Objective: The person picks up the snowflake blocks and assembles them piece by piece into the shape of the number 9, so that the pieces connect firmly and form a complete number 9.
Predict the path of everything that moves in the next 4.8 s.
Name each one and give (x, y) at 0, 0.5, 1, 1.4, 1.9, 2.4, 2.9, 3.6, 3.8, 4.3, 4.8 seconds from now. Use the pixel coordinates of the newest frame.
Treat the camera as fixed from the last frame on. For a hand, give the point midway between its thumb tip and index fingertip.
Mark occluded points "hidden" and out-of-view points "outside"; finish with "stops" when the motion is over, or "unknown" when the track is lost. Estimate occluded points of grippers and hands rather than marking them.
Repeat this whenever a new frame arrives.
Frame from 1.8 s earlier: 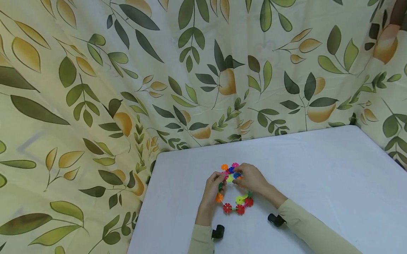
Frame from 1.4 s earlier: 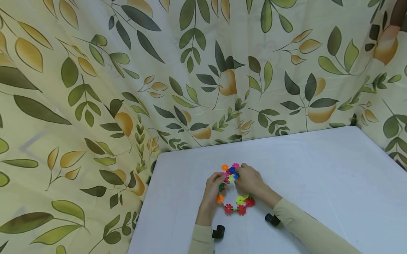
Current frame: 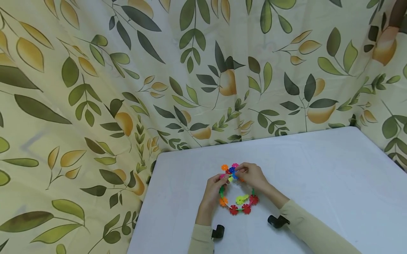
right hand: (243, 172) (243, 169) (243, 170) (243, 172) (244, 171) (243, 184) (243, 182) (243, 180) (243, 179) (243, 177) (244, 174)

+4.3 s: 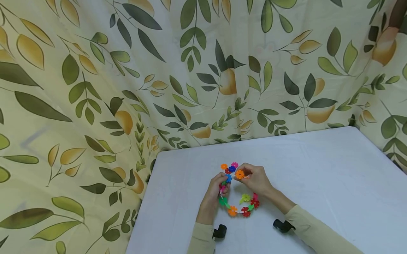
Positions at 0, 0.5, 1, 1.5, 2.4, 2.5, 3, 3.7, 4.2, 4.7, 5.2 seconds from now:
right hand: (243, 176) (243, 173) (244, 176) (244, 177) (245, 176) (246, 175) (250, 172) (249, 172) (249, 172) (249, 173) (251, 170)

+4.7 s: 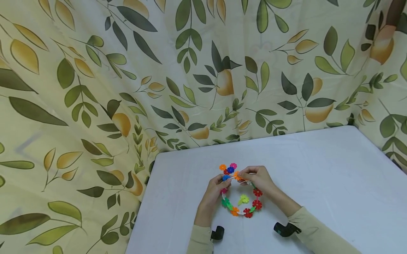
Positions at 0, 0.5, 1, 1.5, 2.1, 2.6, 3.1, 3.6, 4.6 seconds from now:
yellow snowflake block cluster: (244, 200) (244, 200) (244, 200) (240, 199) (242, 175) (241, 168) (237, 170) (236, 171) (232, 168)
right hand: (247, 174) (249, 170) (250, 187) (249, 196) (251, 174) (248, 166) (244, 160) (239, 162) (234, 169)

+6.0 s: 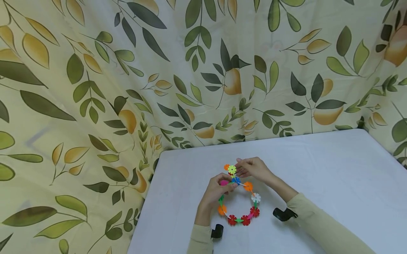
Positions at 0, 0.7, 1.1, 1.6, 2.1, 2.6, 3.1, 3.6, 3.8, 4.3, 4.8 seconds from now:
left hand: (242, 182) (238, 176) (236, 173) (236, 173) (237, 173) (239, 173) (240, 173) (238, 173) (236, 173) (237, 169) (236, 169)

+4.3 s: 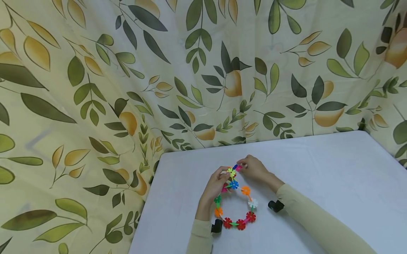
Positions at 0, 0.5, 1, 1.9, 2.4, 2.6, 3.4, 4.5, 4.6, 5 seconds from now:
pink snowflake block: (238, 169) (241, 171) (242, 166) (241, 163) (240, 163) (240, 163) (235, 163) (230, 162) stops
red snowflake block: (234, 174) (234, 174) (234, 174) (234, 174) (234, 174) (234, 174) (234, 174) (236, 163) stops
right hand: (246, 167) (247, 171) (249, 164) (250, 160) (251, 160) (250, 161) (246, 164) (245, 162) (246, 160) (247, 160)

